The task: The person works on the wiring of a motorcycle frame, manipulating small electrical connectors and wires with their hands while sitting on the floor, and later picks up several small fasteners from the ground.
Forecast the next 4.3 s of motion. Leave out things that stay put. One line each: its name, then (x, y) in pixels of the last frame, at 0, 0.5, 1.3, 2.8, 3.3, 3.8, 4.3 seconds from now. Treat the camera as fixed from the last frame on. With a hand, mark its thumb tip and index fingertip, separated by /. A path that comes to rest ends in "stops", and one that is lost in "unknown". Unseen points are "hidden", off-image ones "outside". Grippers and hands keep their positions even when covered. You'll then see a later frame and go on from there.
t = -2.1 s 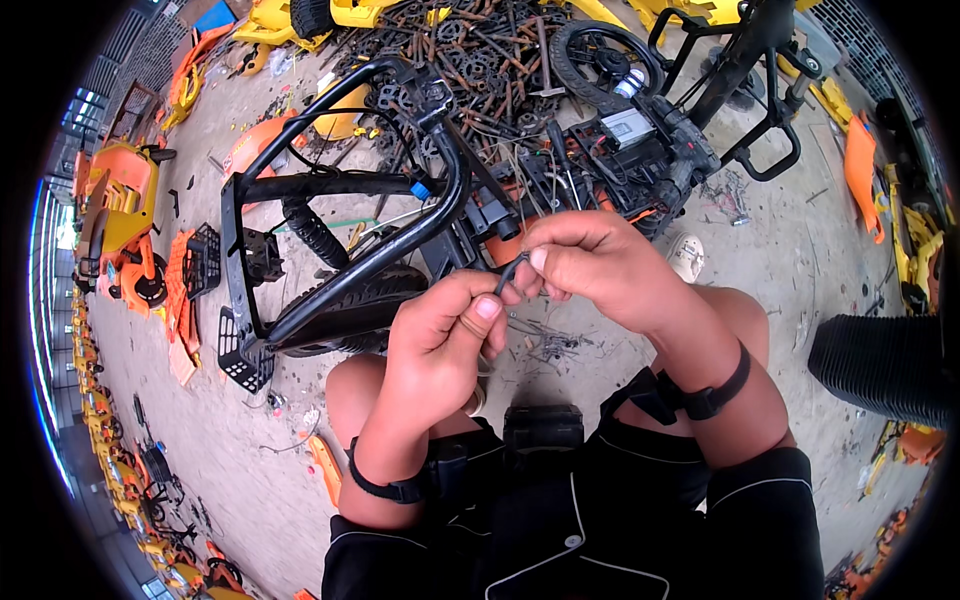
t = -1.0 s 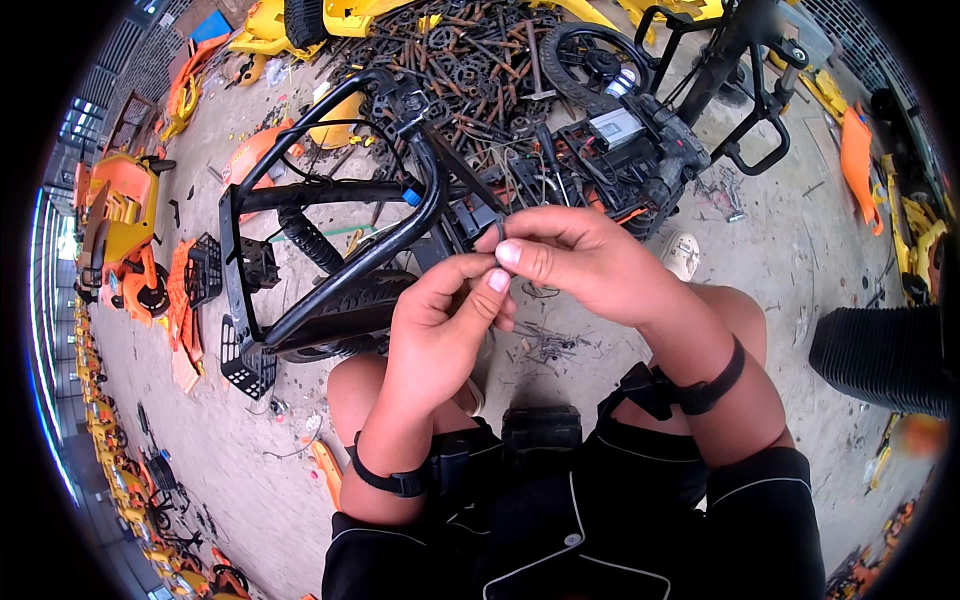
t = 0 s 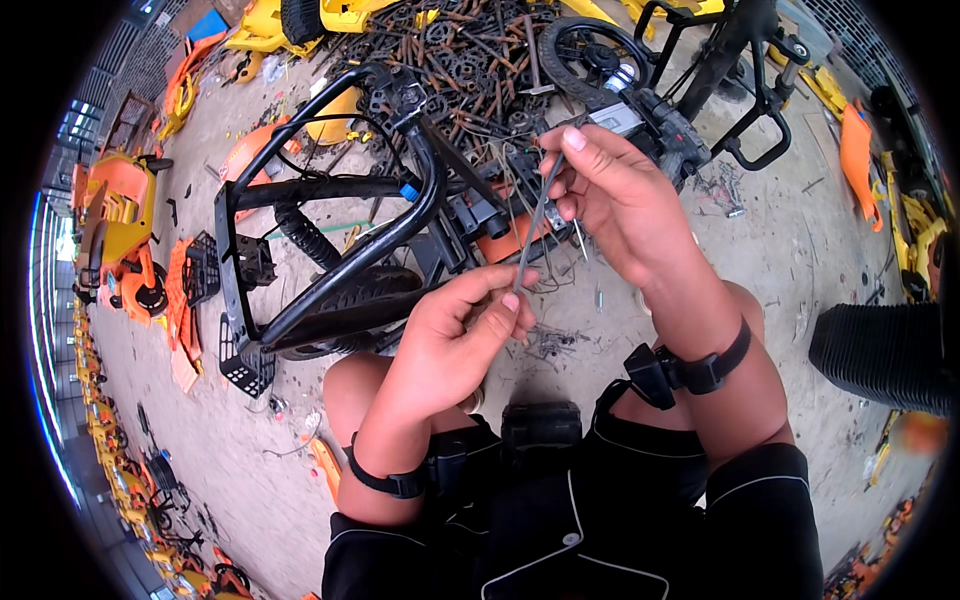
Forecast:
short gray cable: (534, 225) (525, 229) (522, 286) (447, 266) (468, 264) (484, 263) (498, 262)
long black-handled screwdriver: (578, 231) (578, 231) (578, 231) (578, 231) (566, 99) (605, 160) (673, 191)
left hand: (515, 299)/(533, 283) (506, 307)/(525, 301) (514, 322)/(529, 314) (437, 289)/(459, 255) (412, 279)/(413, 262) (476, 274)/(475, 258) (499, 273)/(502, 266)
right hand: (575, 130)/(540, 146) (556, 146)/(523, 166) (491, 249)/(488, 268) (575, 233)/(580, 241) (583, 177)/(572, 183) (697, 72)/(661, 61) (843, 115)/(820, 168)

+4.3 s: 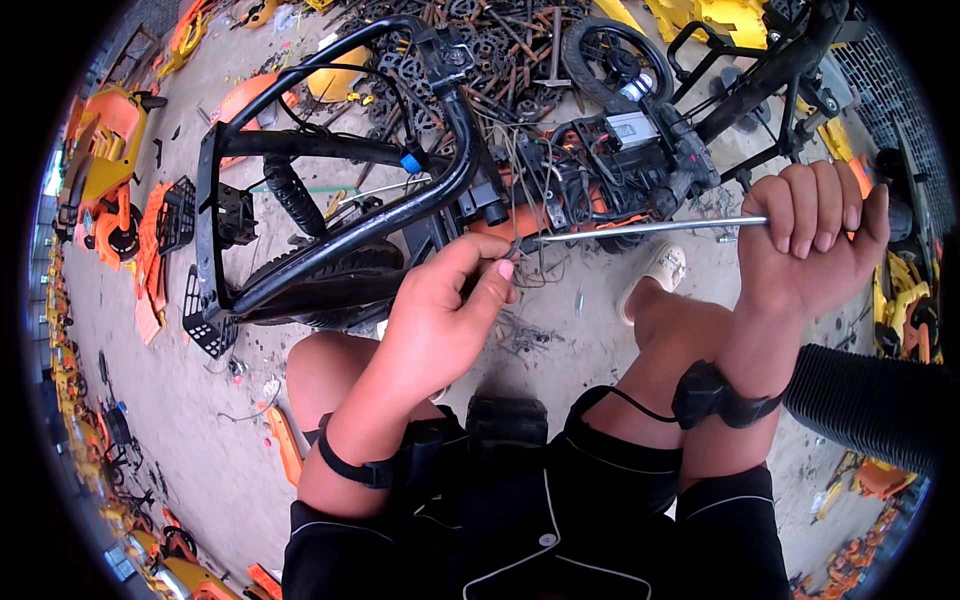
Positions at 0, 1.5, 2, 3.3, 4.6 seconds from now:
long black-handled screwdriver: (720, 222) (713, 224) (739, 301) (722, 298) (726, 304)
left hand: (510, 267)/(512, 259) (526, 261)/(538, 234) (517, 251)/(535, 238) (518, 267)/(533, 254) (507, 248)/(540, 249)
right hand: (883, 191)/(853, 233) (865, 188)/(839, 215) (925, 409)/(895, 396) (911, 352)/(875, 361) (917, 370)/(868, 385)

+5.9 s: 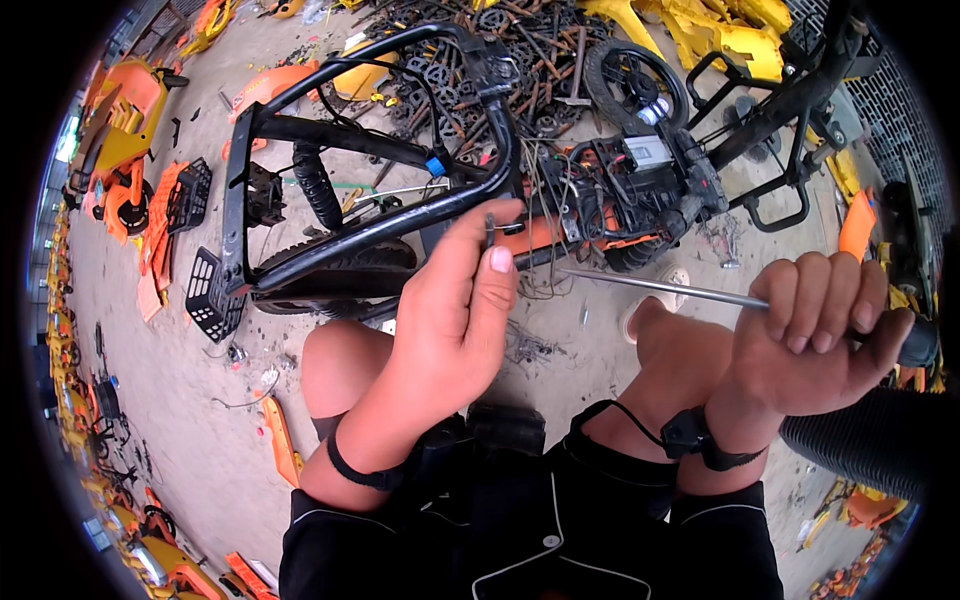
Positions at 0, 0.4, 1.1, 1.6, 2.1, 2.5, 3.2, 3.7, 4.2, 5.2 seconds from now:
short gray cable: (490, 235) (479, 196) (505, 181) (519, 141) (441, 217) (441, 203) (445, 202) (442, 202) (450, 201) hidden
long black-handled screwdriver: (735, 298) (775, 317) (772, 192) (790, 156) (815, 111) (751, 43) outside outside outside (653, 90)
left hand: (508, 250)/(510, 215) (468, 215)/(461, 189) (487, 204)/(487, 177) (505, 158)/(497, 137) (502, 75)/(505, 58) (501, 87)/(492, 80) (500, 82)/(493, 73) (497, 81)/(497, 71) (498, 87)/(491, 82) (543, 119)/(526, 93)

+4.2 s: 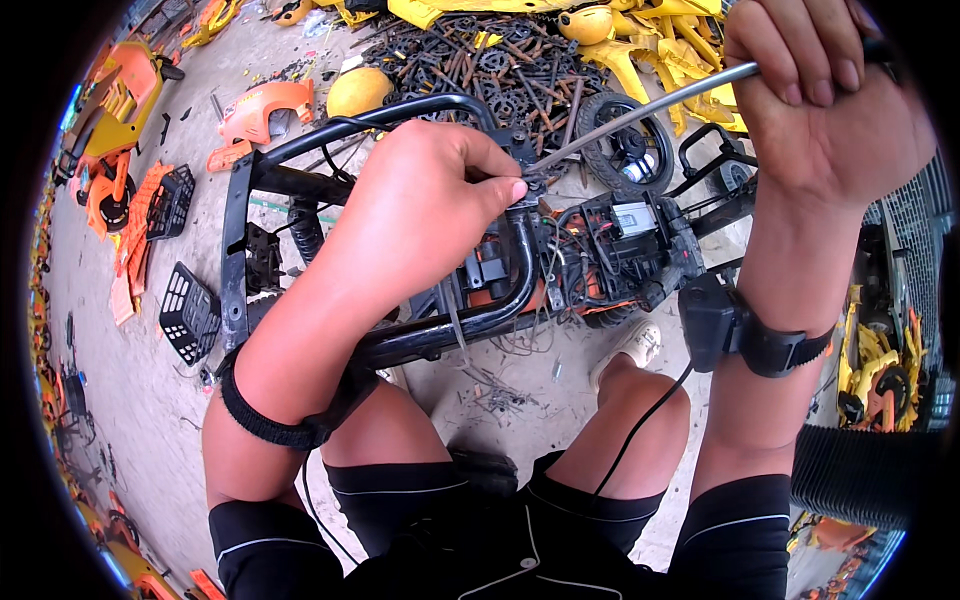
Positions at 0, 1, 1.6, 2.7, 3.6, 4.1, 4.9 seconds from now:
short gray cable: (451, 310) hidden hidden hidden hidden hidden (536, 456)
long black-handled screwdriver: (713, 82) (663, 232) (596, 341) (536, 390) (523, 389) (546, 435) (609, 464)
left hand: (507, 195)/(498, 183) (559, 266)/(546, 237) (553, 353)/(542, 311) (526, 364)/(514, 326) (513, 342)/(515, 308) (520, 380)/(526, 331) (520, 441)/(526, 412)

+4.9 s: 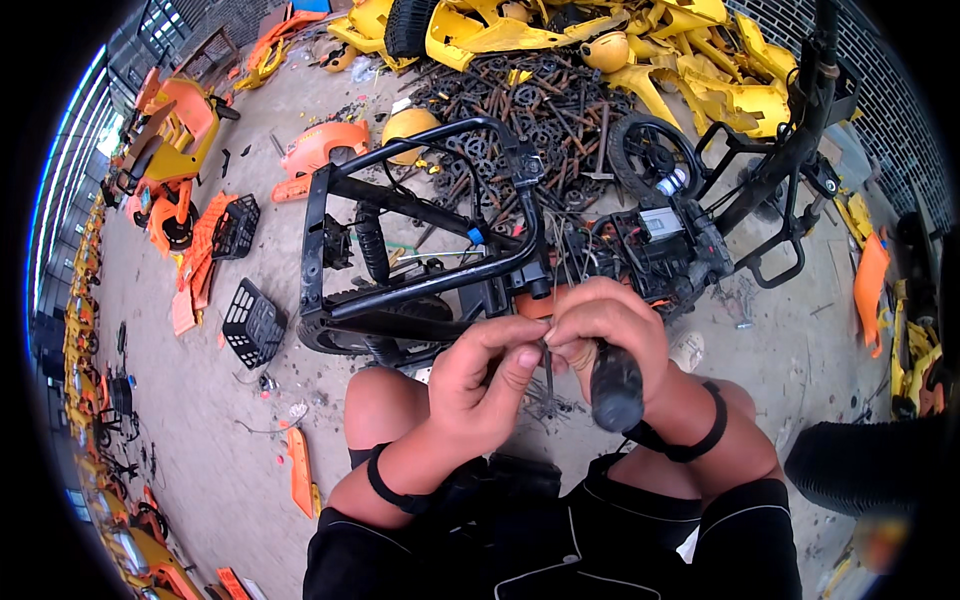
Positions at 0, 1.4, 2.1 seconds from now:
long black-handled screwdriver: (614, 378) (664, 196) (729, 168)
left hand: (534, 355)/(537, 325) (583, 265)/(577, 251) (644, 280)/(621, 245)
right hand: (546, 356)/(552, 336) (647, 204)/(627, 223) (675, 217)/(672, 212)

